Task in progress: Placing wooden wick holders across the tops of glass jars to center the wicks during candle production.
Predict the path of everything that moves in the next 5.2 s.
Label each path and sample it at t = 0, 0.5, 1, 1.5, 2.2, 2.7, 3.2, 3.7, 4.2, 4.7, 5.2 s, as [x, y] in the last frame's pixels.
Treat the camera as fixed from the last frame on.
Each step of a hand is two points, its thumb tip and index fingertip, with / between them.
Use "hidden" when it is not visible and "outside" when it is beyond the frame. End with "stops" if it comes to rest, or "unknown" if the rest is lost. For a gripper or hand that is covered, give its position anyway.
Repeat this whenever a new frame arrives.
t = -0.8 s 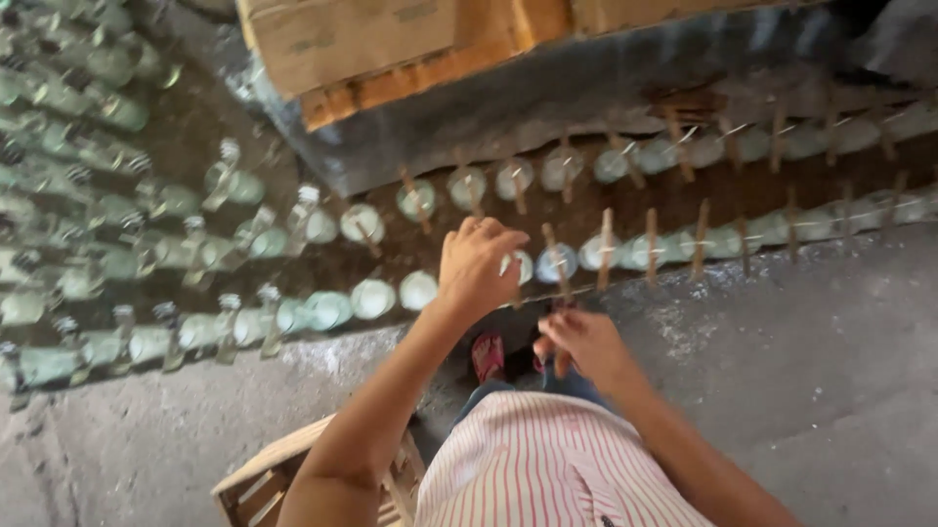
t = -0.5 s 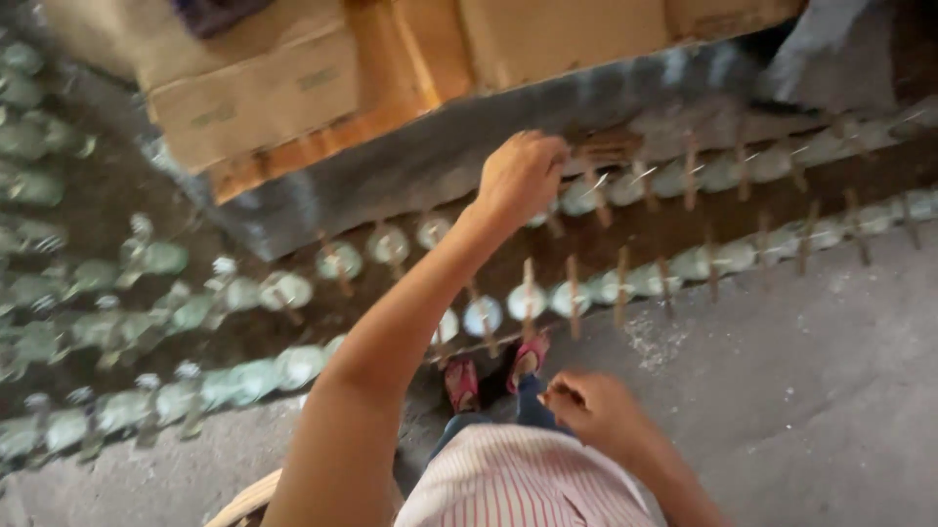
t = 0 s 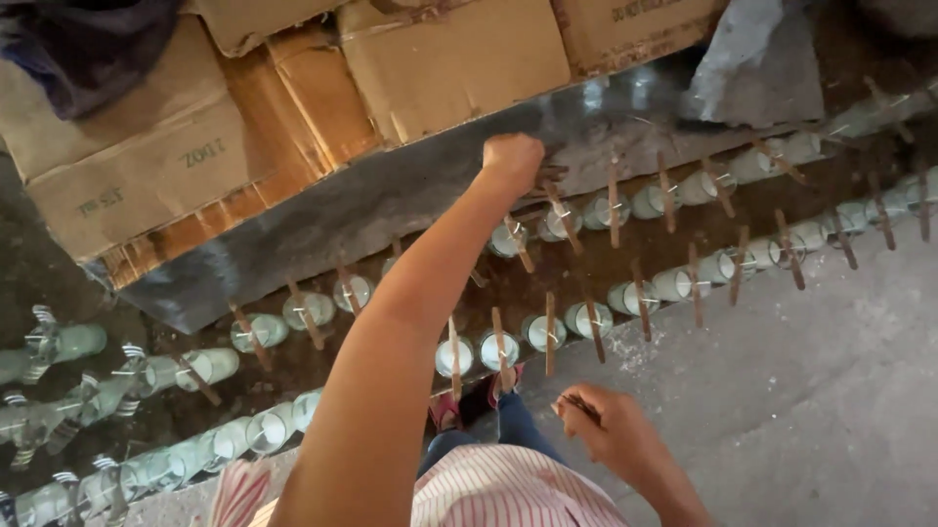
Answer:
wooden wick holder stick: hidden [469, 230] [359, 415] [337, 395] [324, 381] [323, 383] [322, 387] [324, 422] stops
wooden wick holder stick: hidden hidden hidden hidden hidden hidden hidden hidden hidden [515, 145] [396, 177]
left hand: [516, 173]/[525, 177] [437, 222]/[472, 222] [343, 388]/[337, 378] [350, 389]/[343, 398] [329, 394]/[325, 407] [325, 395]/[322, 406] [326, 400]/[326, 391] [331, 335]/[338, 317] [515, 158]/[525, 162] [472, 167]/[487, 154] [359, 211]/[370, 208]
right hand: [559, 405]/[571, 433] [522, 387]/[516, 386] [401, 420]/[397, 424] [364, 418]/[360, 426] [347, 402]/[350, 410] [354, 402]/[356, 408] [356, 407]/[352, 415] [419, 448]/[416, 451] [563, 405]/[544, 414] [545, 398]/[528, 402] [477, 439]/[466, 444]

